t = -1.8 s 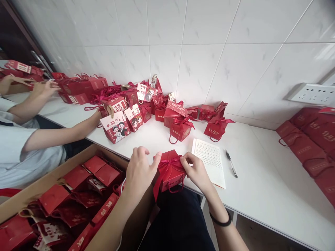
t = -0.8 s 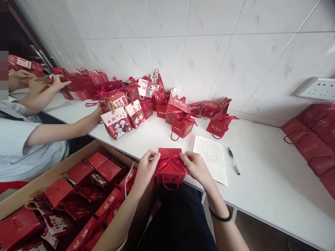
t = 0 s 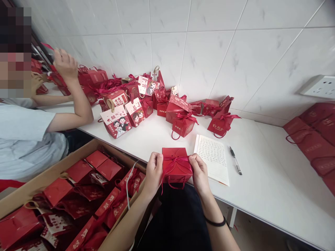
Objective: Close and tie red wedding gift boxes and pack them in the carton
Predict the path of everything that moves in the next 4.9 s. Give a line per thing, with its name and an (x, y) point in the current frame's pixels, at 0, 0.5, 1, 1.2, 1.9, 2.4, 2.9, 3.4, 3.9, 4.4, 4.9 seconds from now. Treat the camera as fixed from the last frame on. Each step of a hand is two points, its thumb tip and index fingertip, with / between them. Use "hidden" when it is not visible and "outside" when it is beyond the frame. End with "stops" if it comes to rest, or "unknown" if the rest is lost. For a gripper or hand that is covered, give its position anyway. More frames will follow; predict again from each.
red gift box with ribbon bow: (176, 166) (179, 165) (178, 165) (179, 164) (180, 164) (179, 159) (184, 159) (184, 159) stops
left hand: (161, 154)/(161, 162) (166, 149)/(161, 161) (170, 153)/(160, 164) (169, 152)/(165, 161) (168, 149)/(165, 160) (169, 150)/(165, 159) (180, 153)/(181, 153) (184, 156)/(183, 157) stops
right hand: (189, 156)/(191, 165) (195, 151)/(196, 165) (189, 151)/(196, 165) (191, 154)/(195, 164) (195, 156)/(196, 163) (172, 167)/(169, 162) (174, 169)/(172, 164) (172, 169)/(168, 168) (180, 174)/(178, 169) (199, 164)/(203, 177) (197, 170)/(202, 187)

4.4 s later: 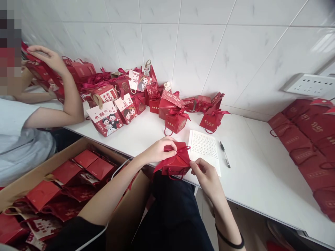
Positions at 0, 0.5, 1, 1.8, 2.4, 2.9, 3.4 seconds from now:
left hand: (176, 153)/(175, 153) (176, 152)/(177, 153) (174, 154)/(176, 155) (172, 146)/(172, 143) (165, 144)/(160, 153) (167, 143)/(161, 153) (167, 144)/(164, 152)
right hand: (190, 160)/(193, 172) (188, 165)/(193, 181) unknown

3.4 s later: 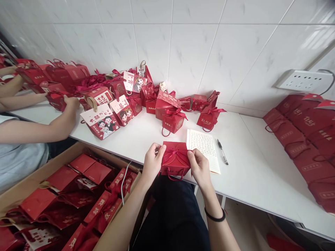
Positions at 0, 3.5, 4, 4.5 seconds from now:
red gift box with ribbon bow: (175, 159) hidden outside (118, 182)

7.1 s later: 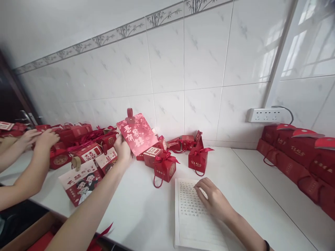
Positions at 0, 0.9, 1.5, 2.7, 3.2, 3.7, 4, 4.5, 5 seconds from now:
red patterned gift box with strap: (137, 134) (206, 184) (199, 201) (199, 202) (202, 204) (204, 205) (200, 203) stops
left hand: (128, 135)/(130, 133) (209, 200)/(215, 188) (198, 176)/(201, 176) (197, 183)/(205, 174) unknown
right hand: (197, 187)/(195, 191) (208, 176)/(204, 170) (201, 185)/(207, 179) (205, 184)/(204, 183) unknown

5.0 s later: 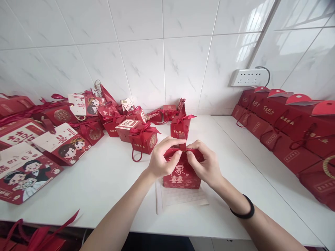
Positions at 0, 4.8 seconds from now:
right hand: (189, 151)/(188, 154) (201, 142)/(199, 141)

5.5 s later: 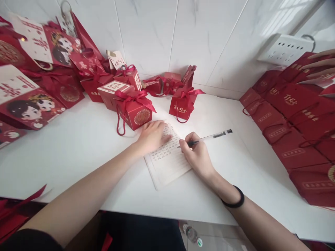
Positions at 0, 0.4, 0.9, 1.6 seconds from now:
black and clear pen: (207, 138) (203, 145) (201, 141) (201, 141)
right hand: (180, 138)/(186, 144) (177, 143)/(186, 150) (178, 145)/(187, 151) (179, 146)/(189, 151)

